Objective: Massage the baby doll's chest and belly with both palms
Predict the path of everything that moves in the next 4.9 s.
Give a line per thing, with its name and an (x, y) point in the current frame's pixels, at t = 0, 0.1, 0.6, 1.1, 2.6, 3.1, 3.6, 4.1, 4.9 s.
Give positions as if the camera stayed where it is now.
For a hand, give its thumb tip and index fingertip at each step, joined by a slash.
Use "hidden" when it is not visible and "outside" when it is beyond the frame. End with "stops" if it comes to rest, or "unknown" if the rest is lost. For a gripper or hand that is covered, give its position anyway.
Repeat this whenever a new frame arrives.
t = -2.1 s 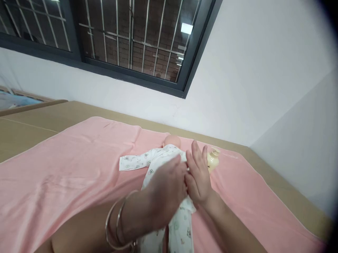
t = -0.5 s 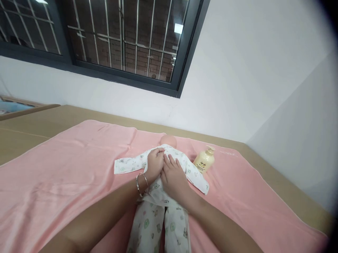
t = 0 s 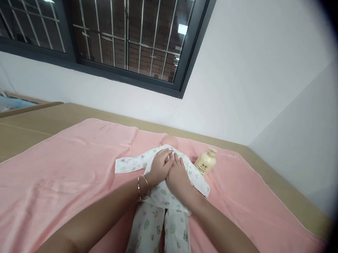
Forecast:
left hand: (172, 159)/(175, 151) (169, 157)/(172, 152) (166, 158)/(168, 149) (167, 158)/(170, 154) (167, 159)/(169, 157) (168, 159)/(171, 154) (167, 158)/(168, 155) (167, 158)/(167, 152) (167, 157)/(167, 151)
right hand: (166, 171)/(165, 155) (167, 172)/(165, 158) (171, 158)/(173, 150) (172, 161)/(172, 153) (171, 161)/(170, 154) (172, 161)/(171, 152) (172, 161)/(173, 152) stops

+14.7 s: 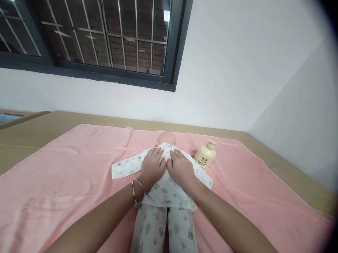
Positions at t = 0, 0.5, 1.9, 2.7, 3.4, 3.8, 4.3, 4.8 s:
right hand: (169, 159)/(171, 150) (170, 159)/(168, 149) (170, 160)/(169, 149) (170, 159)/(170, 149) (169, 159)/(170, 147) (169, 159)/(170, 144) (168, 161)/(164, 152) (169, 161)/(163, 152)

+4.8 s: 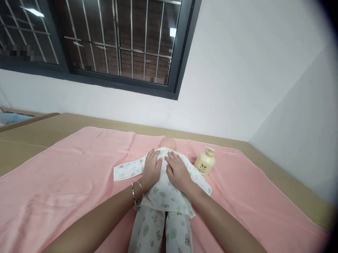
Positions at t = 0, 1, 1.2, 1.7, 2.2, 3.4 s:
left hand: (160, 159)/(162, 152) (192, 149)/(190, 146) (194, 143)/(193, 142) (192, 137)/(200, 138) (180, 153)/(183, 146) (161, 144)/(184, 146)
right hand: (170, 166)/(165, 157) (237, 141)/(228, 142) (233, 141)/(226, 144) (208, 154)/(206, 144) (209, 148)/(205, 153) (146, 206)/(160, 157)

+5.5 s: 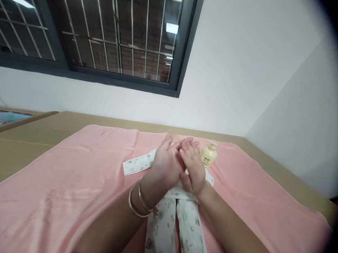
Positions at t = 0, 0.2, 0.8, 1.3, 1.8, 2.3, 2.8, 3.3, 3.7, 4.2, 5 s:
left hand: (175, 138)/(189, 137) (161, 133)/(170, 133) (171, 148)/(175, 149) (170, 149)/(172, 147) (169, 149)/(172, 148) (166, 148)/(170, 148) (168, 149)/(170, 148) (167, 152)/(171, 148) (171, 153)/(170, 147) (172, 155)/(173, 152) (171, 155)/(171, 150)
right hand: (178, 172)/(176, 149) (176, 150)/(177, 139) (175, 157)/(175, 148) (173, 162)/(171, 152) (172, 155)/(170, 147) (171, 156)/(172, 148) (174, 155)/(174, 147) (172, 162)/(173, 151) (176, 154)/(177, 147) stops

